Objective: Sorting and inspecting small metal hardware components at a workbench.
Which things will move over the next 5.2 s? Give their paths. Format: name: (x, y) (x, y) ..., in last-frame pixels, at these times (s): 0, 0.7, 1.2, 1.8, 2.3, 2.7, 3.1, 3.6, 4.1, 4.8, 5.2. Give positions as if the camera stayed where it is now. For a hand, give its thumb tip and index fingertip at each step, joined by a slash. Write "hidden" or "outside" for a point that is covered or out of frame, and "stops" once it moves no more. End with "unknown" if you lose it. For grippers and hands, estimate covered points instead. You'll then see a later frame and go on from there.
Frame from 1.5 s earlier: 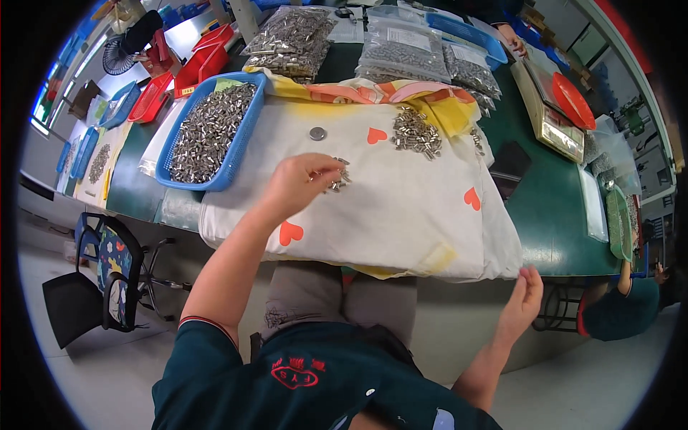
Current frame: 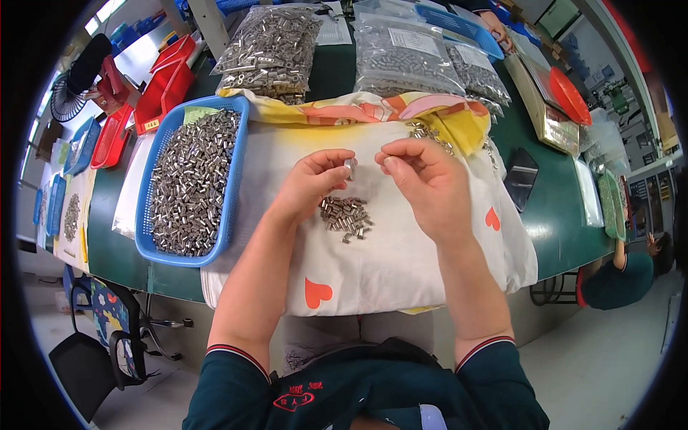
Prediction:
round metal ring gauge: (350, 169) (361, 171) (360, 172) (362, 185) (368, 189) (363, 178) (363, 175) (360, 170) (316, 148) (274, 212) (291, 215)
small metal sleeve: hidden (369, 172) (369, 173) (411, 165) hidden hidden hidden hidden hidden hidden hidden
left hand: (345, 168)/(350, 153) (355, 179)/(362, 163) (357, 180)/(365, 163) (360, 193)/(364, 179) (367, 198)/(372, 183) (362, 187)/(368, 173) (361, 185)/(368, 167) (357, 176)/(363, 161) (305, 148)/(313, 130) (270, 217)/(269, 192) (285, 216)/(287, 193)
right hand: (386, 168)/(384, 156) (372, 177)/(373, 170) (372, 177)/(374, 172) (418, 169)/(416, 164) (418, 171)/(415, 171) (409, 167)/(406, 161) (377, 182)/(377, 175) (373, 197)/(367, 178) (325, 197)/(320, 189) (284, 233)/(281, 228) (328, 206)/(327, 203)

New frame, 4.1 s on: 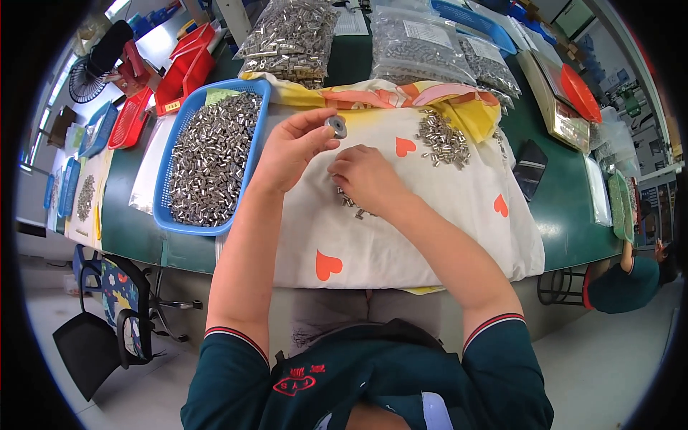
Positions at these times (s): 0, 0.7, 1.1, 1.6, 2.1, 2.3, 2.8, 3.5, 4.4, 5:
round metal ring gauge: (335, 127) (293, 181) (309, 185) (370, 153) (378, 162) (371, 148) (378, 155) (378, 155) (376, 164) (373, 152)
small metal sleeve: hidden hidden hidden hidden hidden (393, 138) (385, 157) (384, 156) (382, 161) hidden
left hand: (325, 128)/(332, 112) (288, 189)/(289, 166) (303, 189)/(306, 168) (372, 159)/(375, 146) (378, 171)/(382, 158) (371, 154)/(375, 137) (374, 160)/(381, 145) (374, 160)/(380, 147) (372, 172)/(378, 157) (370, 159)/(377, 144)
right hand: (341, 176)/(336, 168) (300, 209)/(297, 204) (344, 185)/(343, 182) (425, 112)/(423, 110) (436, 128)/(436, 123) (395, 143)/(394, 138) (388, 161)/(387, 155) (389, 159)/(391, 154) (387, 165)/(387, 158) (423, 140)/(422, 136)

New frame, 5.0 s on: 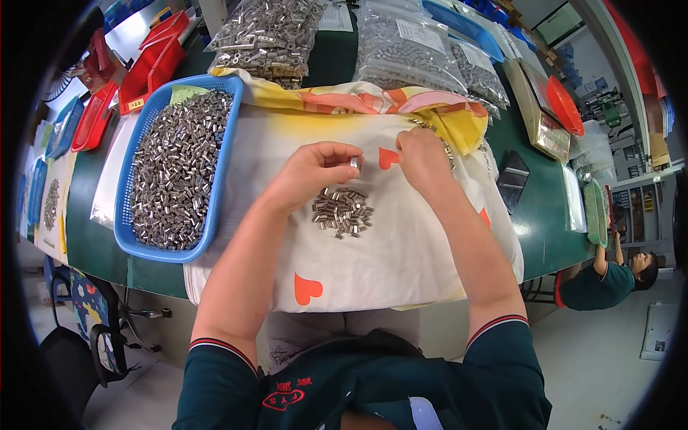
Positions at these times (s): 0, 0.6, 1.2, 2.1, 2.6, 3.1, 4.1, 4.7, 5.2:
round metal ring gauge: (356, 163) (361, 171) (356, 174) (363, 173) (363, 178) (362, 176) (363, 178) (356, 171) (353, 172)
left hand: (353, 171)/(360, 155) (356, 175)/(364, 159) (353, 181)/(359, 166) (360, 180)/(363, 164) (360, 186)/(363, 171) (360, 185)/(364, 169) (359, 186)/(361, 170) (352, 178)/(356, 161) (349, 179)/(353, 163)
right hand: (406, 149)/(405, 144) (371, 174)/(372, 169) (406, 155)/(407, 151) (377, 179)/(376, 173) (374, 182)/(373, 175) (407, 172)/(409, 168) (374, 186)/(374, 175) (504, 175)/(528, 175) (497, 181)/(518, 167)

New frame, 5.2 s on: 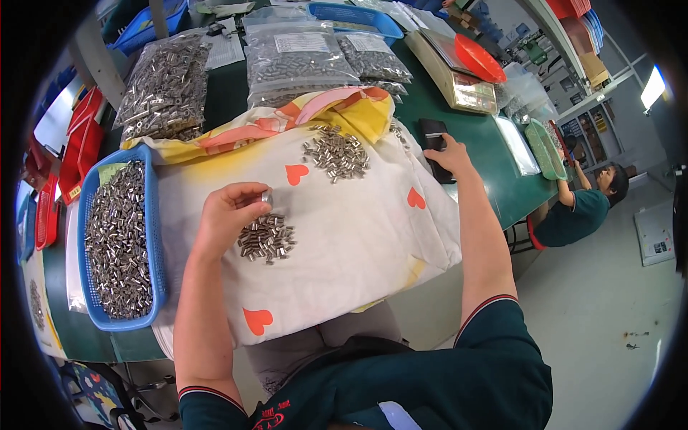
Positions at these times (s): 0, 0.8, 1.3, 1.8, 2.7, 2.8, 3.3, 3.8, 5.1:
round metal ring gauge: (268, 198) (257, 192) (270, 212) (261, 189) (274, 201) (272, 203) (274, 198) (274, 196) (277, 193)
left hand: (265, 206)/(265, 189) (257, 201)/(255, 181) (270, 221)/(271, 202) (260, 195)/(259, 178) (272, 209)/(274, 192) (272, 210)/(274, 194) (273, 207)/(275, 189) (272, 205)/(274, 187) (275, 198)/(276, 182)
right hand: (426, 154)/(445, 134) (389, 163)/(395, 139) (334, 188)/(332, 185) (333, 184)/(334, 183) (288, 202)/(286, 196) (287, 200)/(285, 193) (330, 174)/(326, 172) (287, 199)/(284, 192) (287, 193)/(286, 188)

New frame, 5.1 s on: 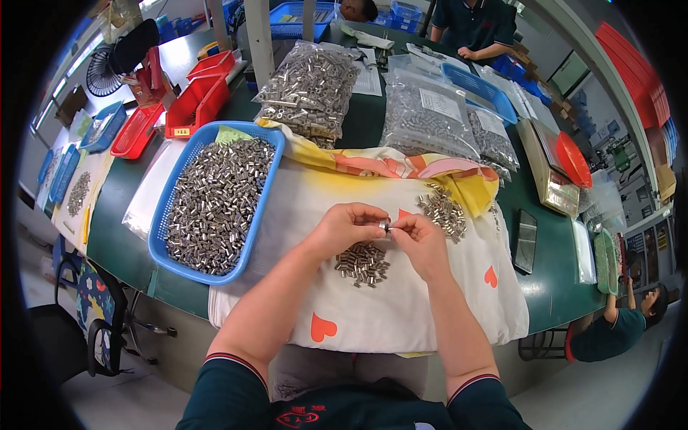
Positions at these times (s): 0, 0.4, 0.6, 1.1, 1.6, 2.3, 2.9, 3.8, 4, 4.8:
right hand: (393, 230)/(394, 226) (393, 235)/(394, 230) (395, 233)/(395, 228) (428, 216)/(429, 215) (424, 221)/(427, 218) (396, 238)/(395, 231) (420, 210)/(419, 208) (391, 233)/(392, 226) (394, 234)/(396, 229) (418, 219)/(418, 216)

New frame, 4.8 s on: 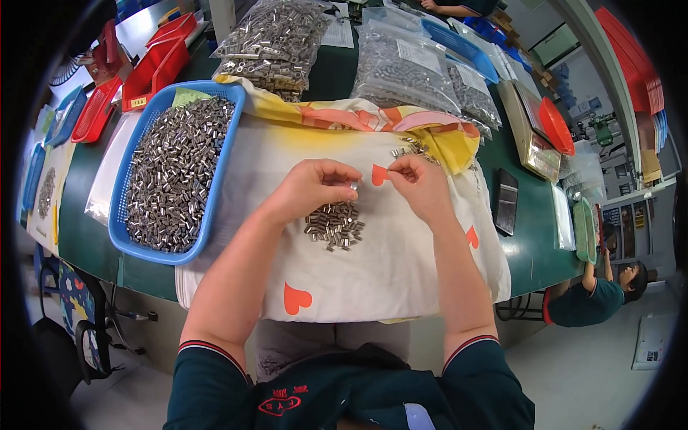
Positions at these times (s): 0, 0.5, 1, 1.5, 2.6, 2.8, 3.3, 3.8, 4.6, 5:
round metal ring gauge: (354, 187) (357, 185) (362, 202) (355, 186) (356, 188) (360, 199) (359, 193) (355, 184) (355, 186) (359, 191)
left hand: (350, 195)/(357, 180) (353, 191)/(358, 176) (359, 211)/(364, 192) (351, 197)/(358, 179) (354, 198)/(356, 181) (354, 207)/(361, 189) (355, 204)/(360, 188) (354, 195)/(358, 180) (351, 194)/(357, 178) (357, 201)/(361, 186)
right hand: (395, 176)/(395, 172) (368, 192)/(367, 184) (369, 203)/(371, 199) (398, 158)/(401, 157) (367, 197)/(369, 191) (366, 196)/(367, 194) (401, 162)/(402, 165) (403, 163)/(404, 161) (366, 195)/(367, 187) (401, 153)/(406, 151)

